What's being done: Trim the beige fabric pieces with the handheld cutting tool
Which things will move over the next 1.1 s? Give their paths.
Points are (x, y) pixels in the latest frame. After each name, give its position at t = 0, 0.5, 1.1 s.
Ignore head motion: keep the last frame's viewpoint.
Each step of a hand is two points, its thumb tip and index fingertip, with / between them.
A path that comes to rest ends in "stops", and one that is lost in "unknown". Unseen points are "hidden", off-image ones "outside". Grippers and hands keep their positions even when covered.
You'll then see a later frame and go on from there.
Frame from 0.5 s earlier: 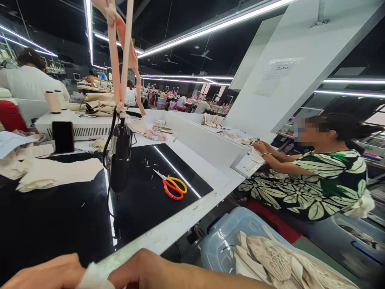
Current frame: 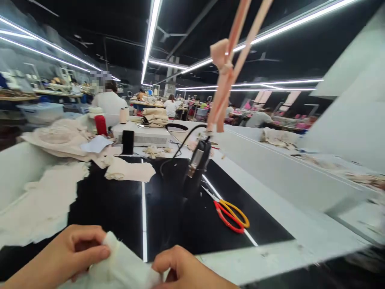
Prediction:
beige fabric piece: (120, 267) (121, 165) (128, 168)
left hand: (111, 248)/(101, 262) (111, 154)/(109, 161) (112, 170)/(118, 169)
right hand: outside (136, 160)/(137, 162) (137, 172)/(138, 166)

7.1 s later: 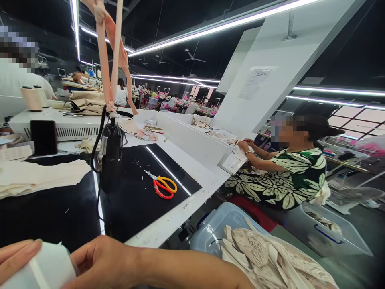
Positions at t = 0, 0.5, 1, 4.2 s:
beige fabric piece: hidden (61, 266) (69, 216) (73, 238)

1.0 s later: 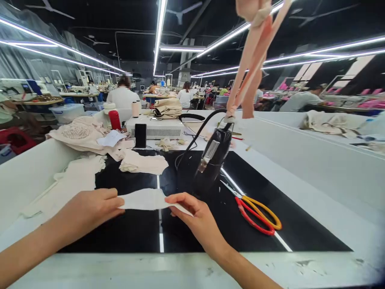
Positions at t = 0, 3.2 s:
beige fabric piece: (149, 200) (150, 219)
left hand: (123, 214)/(113, 217) (145, 231)/(152, 234)

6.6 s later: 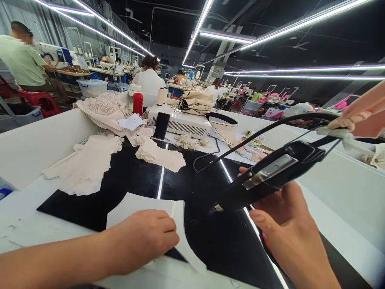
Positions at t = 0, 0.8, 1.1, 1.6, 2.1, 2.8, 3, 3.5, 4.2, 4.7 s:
beige fabric piece: (155, 218) (148, 230) (147, 231) (142, 230) stops
black handheld electric cutter: (254, 169) (225, 158) (224, 155) (227, 158) (226, 157) (231, 156) (227, 158) (228, 157) (226, 157) (223, 157)
left hand: (158, 235)/(164, 249) (174, 223)/(176, 232) (172, 222)/(175, 232) (177, 229)/(173, 235) (177, 230)/(178, 230) (177, 230)/(179, 227) (176, 229)/(179, 227) (176, 227)/(179, 225) (174, 227)/(178, 223) (174, 223)/(179, 223)

